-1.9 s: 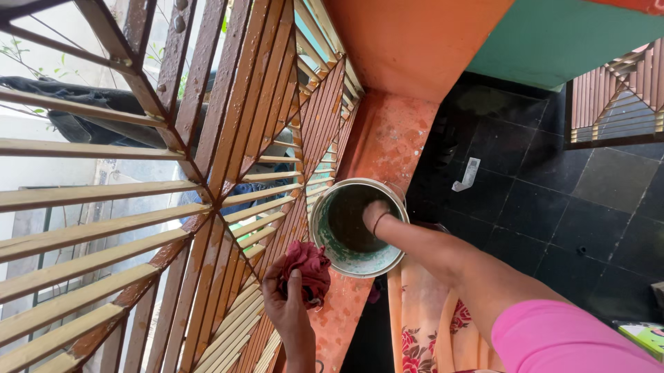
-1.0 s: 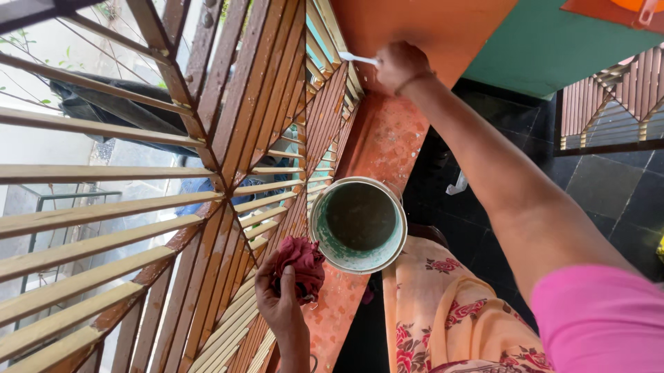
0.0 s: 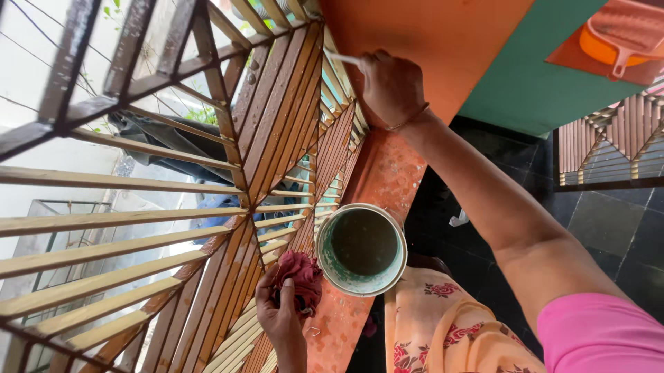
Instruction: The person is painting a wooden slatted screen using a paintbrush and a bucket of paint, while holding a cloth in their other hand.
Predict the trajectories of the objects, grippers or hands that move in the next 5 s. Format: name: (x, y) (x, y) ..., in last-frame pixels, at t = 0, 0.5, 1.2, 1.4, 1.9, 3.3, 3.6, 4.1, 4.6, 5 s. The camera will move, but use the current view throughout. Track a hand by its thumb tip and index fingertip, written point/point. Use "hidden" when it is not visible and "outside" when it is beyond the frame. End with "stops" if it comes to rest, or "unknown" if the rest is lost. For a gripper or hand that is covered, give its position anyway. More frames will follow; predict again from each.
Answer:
white toothbrush: (347, 59) (356, 85) (359, 69) (352, 70) (353, 257) (353, 62) (350, 56) (319, 65) (329, 72) (334, 89)
crumpled dark red cloth: (299, 280) (289, 299) (285, 329) (287, 333) (301, 318) (290, 335) (287, 333) (301, 320) (299, 319) (305, 318)
left hand: (288, 279)/(279, 264) (276, 297)/(264, 280) (268, 330)/(258, 310) (268, 336)/(259, 315) (289, 315)/(284, 300) (270, 337)/(258, 320) (269, 335)/(258, 319) (285, 322)/(277, 305) (283, 320)/(274, 304) (288, 318)/(281, 301)
right hand: (365, 69)/(371, 77) (373, 77)/(355, 68) (382, 79)/(387, 93) (369, 78)/(377, 91) (366, 258)/(367, 257) (375, 64)/(378, 70) (372, 57)/(376, 58) (350, 70)/(351, 76) (359, 82)/(358, 83) (361, 104)/(361, 103)

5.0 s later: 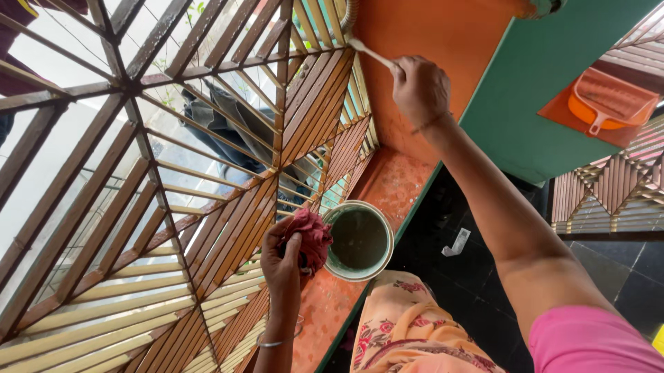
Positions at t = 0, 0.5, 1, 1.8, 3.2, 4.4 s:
white toothbrush: (376, 56) (355, 48) (356, 56) (357, 63) (353, 55) (357, 51)
crumpled dark red cloth: (309, 239) (308, 243) (302, 249) (292, 249) (289, 255) (291, 254)
left hand: (295, 235)/(292, 221) (293, 241)/(288, 227) (288, 244)/(283, 229) (277, 245)/(271, 229) (272, 251)/(268, 236) (274, 251)/(267, 235)
right hand: (395, 72)/(393, 74) (373, 54)/(375, 58) (375, 61)/(374, 78) (376, 66)/(383, 75) (372, 66)/(365, 57) (387, 64)/(385, 63)

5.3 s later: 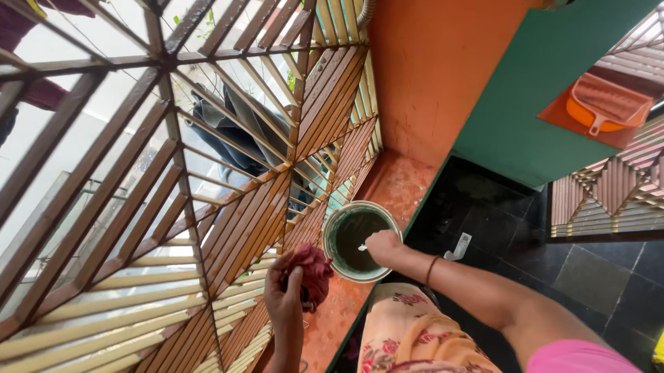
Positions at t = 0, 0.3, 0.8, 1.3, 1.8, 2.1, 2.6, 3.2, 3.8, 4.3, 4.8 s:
white toothbrush: (363, 248) (363, 243) (362, 234) (376, 61) (388, 58) (363, 56) (391, 64) (382, 55) (398, 61) (379, 58) (370, 67)
crumpled dark red cloth: (310, 273) (306, 281) (318, 260) (318, 249) (315, 246) (319, 248) (316, 245) (317, 246) (320, 240) (317, 242) (311, 244)
left hand: (297, 269)/(292, 255) (294, 276)/(290, 262) (306, 256)/(302, 245) (306, 245)/(304, 232) (301, 243)/(300, 231) (304, 242)/(302, 228) (303, 241)/(300, 229) (303, 242)/(301, 229) (305, 239)/(304, 225) (304, 238)/(302, 225) (297, 240)/(296, 226)
right hand: (376, 250)/(375, 251) (380, 267)/(379, 266) (391, 243)/(375, 232) (411, 75)/(394, 54) (416, 69)/(404, 53) (388, 67)/(376, 50) (416, 80)/(405, 64) (408, 63)/(397, 52) (417, 80)/(412, 75) (403, 69)/(397, 66) (386, 79)/(380, 75)

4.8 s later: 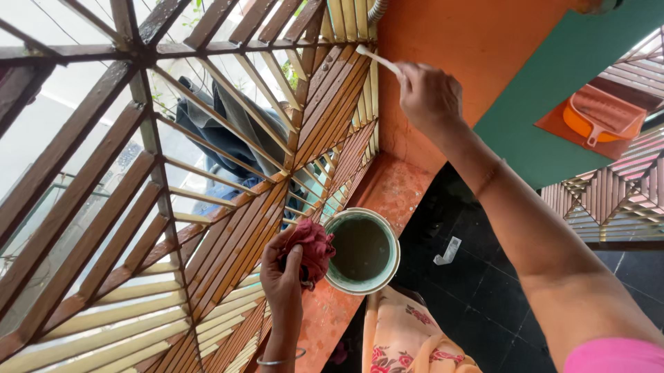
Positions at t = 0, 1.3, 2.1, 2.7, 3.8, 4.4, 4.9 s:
white toothbrush: (382, 61) (352, 110) (355, 103) (340, 110) (345, 125) (339, 141) (347, 129)
crumpled dark red cloth: (310, 250) (288, 266) (281, 271) (285, 275) (283, 278) stops
left hand: (295, 246)/(294, 230) (271, 261)/(265, 247) (264, 268)/(258, 253) (266, 271)/(260, 255) (264, 275)/(257, 259) (262, 279)/(255, 262) (269, 280)/(261, 264)
right hand: (400, 75)/(392, 71) (372, 124)/(373, 129) (373, 115)/(382, 123) (361, 105)/(368, 115) (362, 132)/(349, 153) (352, 153)/(340, 166) (355, 150)/(348, 162)

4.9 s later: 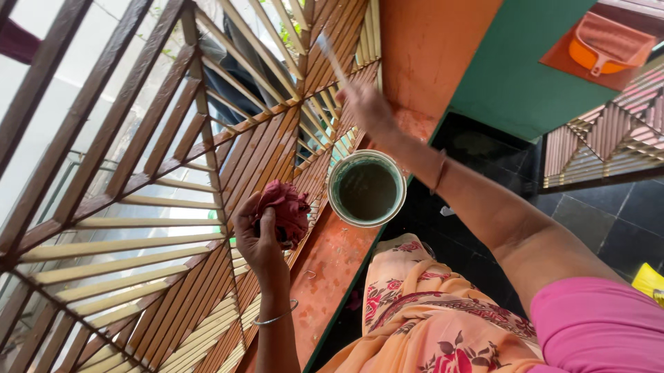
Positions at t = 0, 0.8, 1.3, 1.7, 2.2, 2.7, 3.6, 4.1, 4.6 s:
white toothbrush: (335, 64) (359, 178) (370, 226) (373, 84) outside outside outside outside outside
crumpled dark red cloth: (284, 211) (312, 235) (320, 259) (300, 223) (261, 216) (264, 212) (263, 210) (266, 209) (262, 216)
left hand: (267, 210)/(259, 195) (303, 231)/(298, 220) (311, 254)/(306, 245) (287, 218)/(285, 205) (241, 212)/(234, 197) (244, 209)/(236, 194) (244, 208)/(235, 195) (246, 204)/(237, 190) (242, 214)/(232, 200)
right hand: (345, 86)/(339, 99) (377, 211)/(376, 211) (385, 233)/(384, 230) (402, 102)/(399, 89) outside outside outside outside outside

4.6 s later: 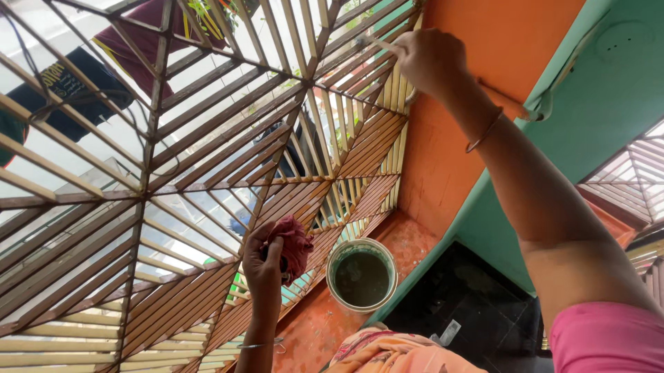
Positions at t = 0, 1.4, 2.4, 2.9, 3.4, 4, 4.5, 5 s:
white toothbrush: (386, 46) (399, 27) outside (459, 7) outside outside outside outside
crumpled dark red cloth: (290, 247) (274, 255) (307, 236) stops
left hand: (276, 239)/(274, 226) (261, 246)/(257, 234) (294, 227)/(292, 215) (293, 224)/(291, 213) stops
right hand: (392, 45)/(393, 49) (418, 34)/(426, 60) (459, 11)/(452, 10) (493, 23)/(487, 29) outside (487, 4)/(486, 10) (465, 8)/(466, 16) outside

